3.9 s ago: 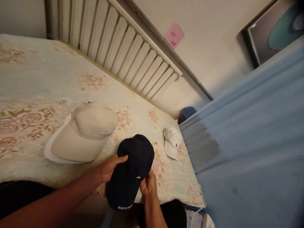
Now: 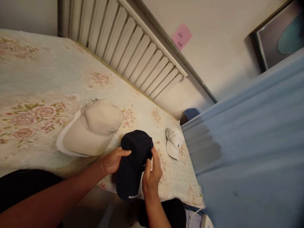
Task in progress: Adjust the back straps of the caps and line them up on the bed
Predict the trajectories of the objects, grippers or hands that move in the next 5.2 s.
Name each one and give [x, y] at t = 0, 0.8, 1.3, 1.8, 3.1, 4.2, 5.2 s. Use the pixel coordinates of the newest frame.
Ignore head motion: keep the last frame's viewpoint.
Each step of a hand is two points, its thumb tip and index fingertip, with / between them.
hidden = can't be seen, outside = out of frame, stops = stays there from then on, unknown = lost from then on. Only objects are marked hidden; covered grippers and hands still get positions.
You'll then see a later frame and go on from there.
dark navy baseball cap: [134, 161] [134, 160] [132, 163] [132, 163] [162, 170] [163, 181] [170, 173]
left hand: [132, 153]/[139, 150] [130, 147]/[141, 151] [129, 148]/[139, 152] [130, 149]/[138, 152] [152, 159]/[160, 157] [164, 161]/[171, 162] [159, 163]/[167, 163]
right hand: [149, 160]/[152, 149] [149, 152]/[150, 143] [153, 144]/[153, 138] [150, 143]/[148, 140] [149, 178]/[155, 157] [175, 167]/[174, 155] [156, 187]/[163, 166]

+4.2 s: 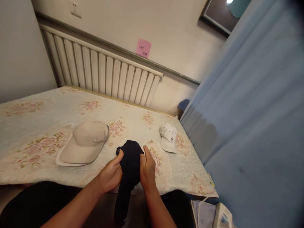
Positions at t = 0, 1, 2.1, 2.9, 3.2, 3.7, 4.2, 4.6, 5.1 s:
dark navy baseball cap: [130, 168] [133, 160] [126, 155] [126, 153] [126, 153] [125, 154] [125, 155] [125, 155] [128, 145]
left hand: [127, 151]/[138, 152] [126, 155]/[134, 154] [122, 146]/[134, 143] [124, 144]/[134, 137] [120, 139]/[130, 134] [124, 144]/[126, 133] [125, 146]/[128, 136] [123, 144]/[128, 136] [117, 139]/[127, 134]
right hand: [142, 155]/[144, 145] [116, 171]/[119, 154] [121, 164]/[128, 146] [128, 156]/[136, 139] [127, 159]/[133, 142] [118, 167]/[128, 143] [119, 164]/[128, 143] [121, 163]/[126, 146] [128, 165]/[124, 151]

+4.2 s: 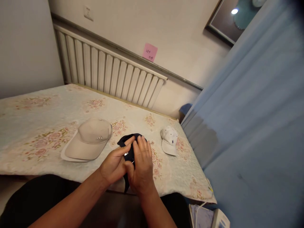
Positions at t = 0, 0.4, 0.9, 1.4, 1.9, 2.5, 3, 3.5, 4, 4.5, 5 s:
dark navy baseball cap: [131, 153] [131, 153] [134, 144] [133, 145] [135, 142] [136, 143] [137, 151] [135, 155] [138, 158] [133, 163] [129, 164]
left hand: [131, 144]/[133, 136] [129, 142]/[134, 136] [124, 137]/[133, 134] [117, 134]/[128, 132] [132, 137]/[141, 134] [139, 148]/[143, 145] [142, 168]/[146, 156] [140, 170]/[145, 159] [139, 154]/[141, 163] [136, 157]/[142, 159] [131, 155]/[137, 157]
right hand: [126, 162]/[135, 142] [127, 160]/[132, 145] [133, 163]/[130, 149] [136, 170]/[131, 156] [138, 154]/[144, 138] [145, 157]/[150, 145] [135, 167]/[141, 152] [137, 167]/[141, 154] [120, 185]/[128, 164] [136, 171]/[142, 158] [127, 174]/[133, 158]

